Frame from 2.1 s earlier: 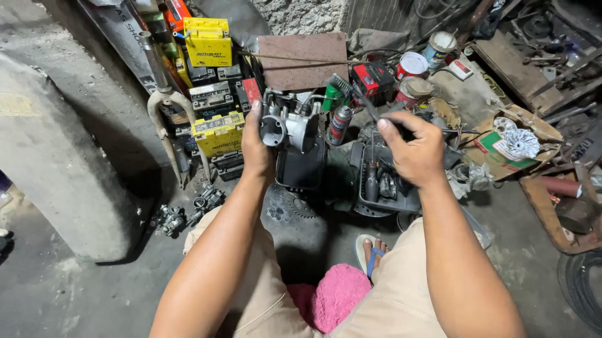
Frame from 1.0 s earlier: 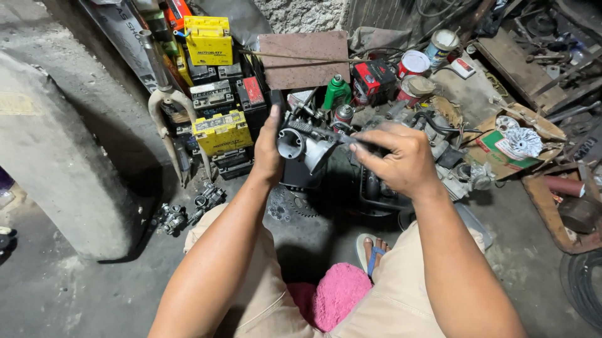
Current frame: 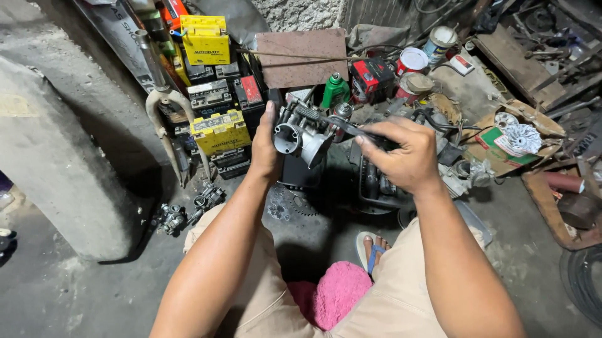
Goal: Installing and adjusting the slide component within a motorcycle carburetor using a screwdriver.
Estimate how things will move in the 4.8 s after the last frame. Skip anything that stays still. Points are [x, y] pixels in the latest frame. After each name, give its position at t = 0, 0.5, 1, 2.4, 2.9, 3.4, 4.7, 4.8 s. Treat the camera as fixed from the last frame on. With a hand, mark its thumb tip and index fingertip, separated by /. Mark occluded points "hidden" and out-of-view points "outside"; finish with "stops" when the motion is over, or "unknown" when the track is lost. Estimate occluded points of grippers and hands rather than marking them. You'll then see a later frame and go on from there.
toothbrush with black and green handle: [350, 129] [348, 126] [347, 126] [346, 131] [348, 131] [346, 132] [360, 148] [361, 149]
left hand: [268, 111]/[279, 103] [275, 103]/[287, 100] [276, 107]/[286, 105] [266, 105]/[280, 102] [265, 104]/[287, 102] [262, 105]/[287, 114] [280, 118]/[301, 113] [283, 117]/[301, 112]
right hand: [358, 136]/[361, 130] [360, 133]/[361, 129] [359, 135]/[359, 131] [358, 137]/[364, 137] [360, 138]/[365, 137] [360, 141]/[363, 139] [372, 158]/[380, 157] [371, 160]/[379, 154]

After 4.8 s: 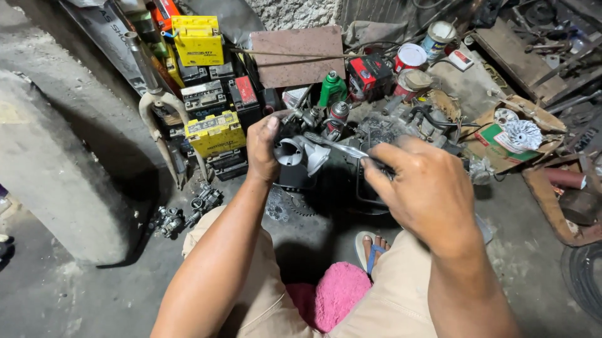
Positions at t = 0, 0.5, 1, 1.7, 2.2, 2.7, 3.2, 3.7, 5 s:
silver metal carburetor: [299, 146] [294, 141] [297, 143] [294, 140] [296, 129] [288, 115] [288, 123] [295, 137] [297, 140]
toothbrush with black and green handle: [355, 152] [351, 149] [370, 150] [348, 148] [366, 136] [351, 135] [362, 121] [350, 140] [336, 140]
left hand: [275, 120]/[295, 114] [264, 117]/[292, 119] [270, 119]/[296, 114] [264, 116]/[264, 141] [263, 110]/[273, 101] [259, 96]/[279, 108] [253, 98]/[272, 99] [264, 106]/[281, 99] [269, 106]/[286, 102]
right hand: [365, 164]/[373, 157] [363, 161]/[373, 159] [383, 163]/[390, 157] [358, 159]/[367, 155] [379, 144]/[382, 142] [371, 142]/[369, 147] [378, 128]/[378, 127] [366, 140]/[366, 144] [352, 145]/[355, 144]

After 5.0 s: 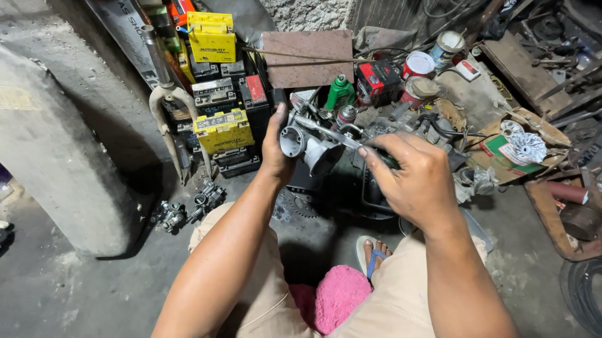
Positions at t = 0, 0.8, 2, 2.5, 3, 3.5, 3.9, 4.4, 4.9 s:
toothbrush with black and green handle: [351, 143] [348, 139] [350, 142] [351, 137] [357, 134] [365, 141] [359, 138] [361, 138] [366, 144]
left hand: [281, 106]/[298, 103] [285, 107]/[290, 105] [288, 108]/[312, 119] [278, 112]/[294, 121] [289, 111]/[305, 129] [281, 102]/[293, 109] [288, 99]/[300, 111] stops
right hand: [367, 148]/[369, 147] [363, 147]/[364, 149] [364, 152]/[369, 155] [364, 147]/[371, 152] [369, 145]/[373, 145] [378, 145]/[388, 147] [372, 140]/[377, 141] [377, 141]/[380, 144] [377, 143]/[386, 149]

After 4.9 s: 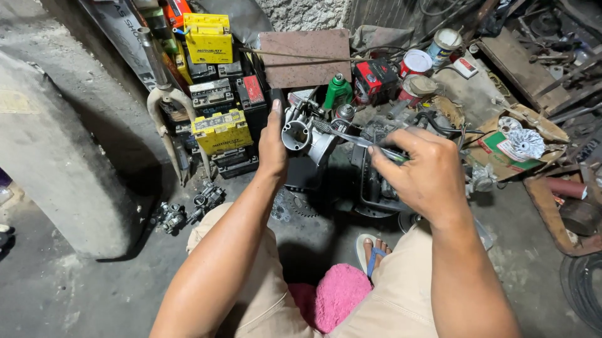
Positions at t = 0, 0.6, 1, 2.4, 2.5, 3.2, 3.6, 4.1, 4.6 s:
silver metal carburetor: [307, 132] [305, 133] [301, 135] [303, 127] [302, 127] [303, 127] [302, 127] [305, 116] [303, 111]
toothbrush with black and green handle: [362, 143] [364, 141] [370, 139] [358, 136] [364, 136] [361, 137] [358, 136] [377, 119] [358, 113]
left hand: [280, 98]/[295, 109] [273, 104]/[290, 105] [271, 106]/[289, 98] [274, 97]/[286, 105] [274, 95]/[290, 109] [272, 96]/[291, 111] [269, 96]/[292, 108] [275, 99]/[287, 110] [285, 102]/[291, 112]
right hand: [373, 142]/[382, 148] [376, 144]/[385, 145] [383, 143]/[391, 147] [372, 143]/[376, 139] [379, 141]/[383, 139] [375, 144]/[383, 146] [372, 141]/[379, 139] [390, 128]/[392, 133] [339, 135]/[344, 129]

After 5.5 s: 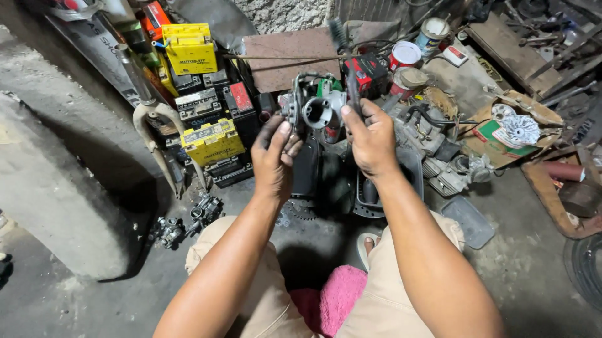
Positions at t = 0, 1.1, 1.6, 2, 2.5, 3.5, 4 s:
silver metal carburetor: [315, 105] [281, 120] [294, 129] [294, 131] [291, 130] [281, 126] [274, 123]
toothbrush with black and green handle: [352, 83] [348, 112] [329, 175] [329, 177] [327, 184] [359, 123] [342, 136]
left hand: [287, 124]/[283, 116] [305, 128]/[277, 123] [316, 148]/[272, 116] [313, 154]/[259, 103] [310, 149]/[258, 106] [300, 137]/[252, 112] [296, 129]/[251, 115]
right hand: [347, 109]/[346, 119] [343, 125]/[340, 125] [337, 180]/[336, 174] [331, 182]/[337, 177] [335, 187]/[345, 182] [372, 133]/[372, 131] [357, 143]/[367, 151]

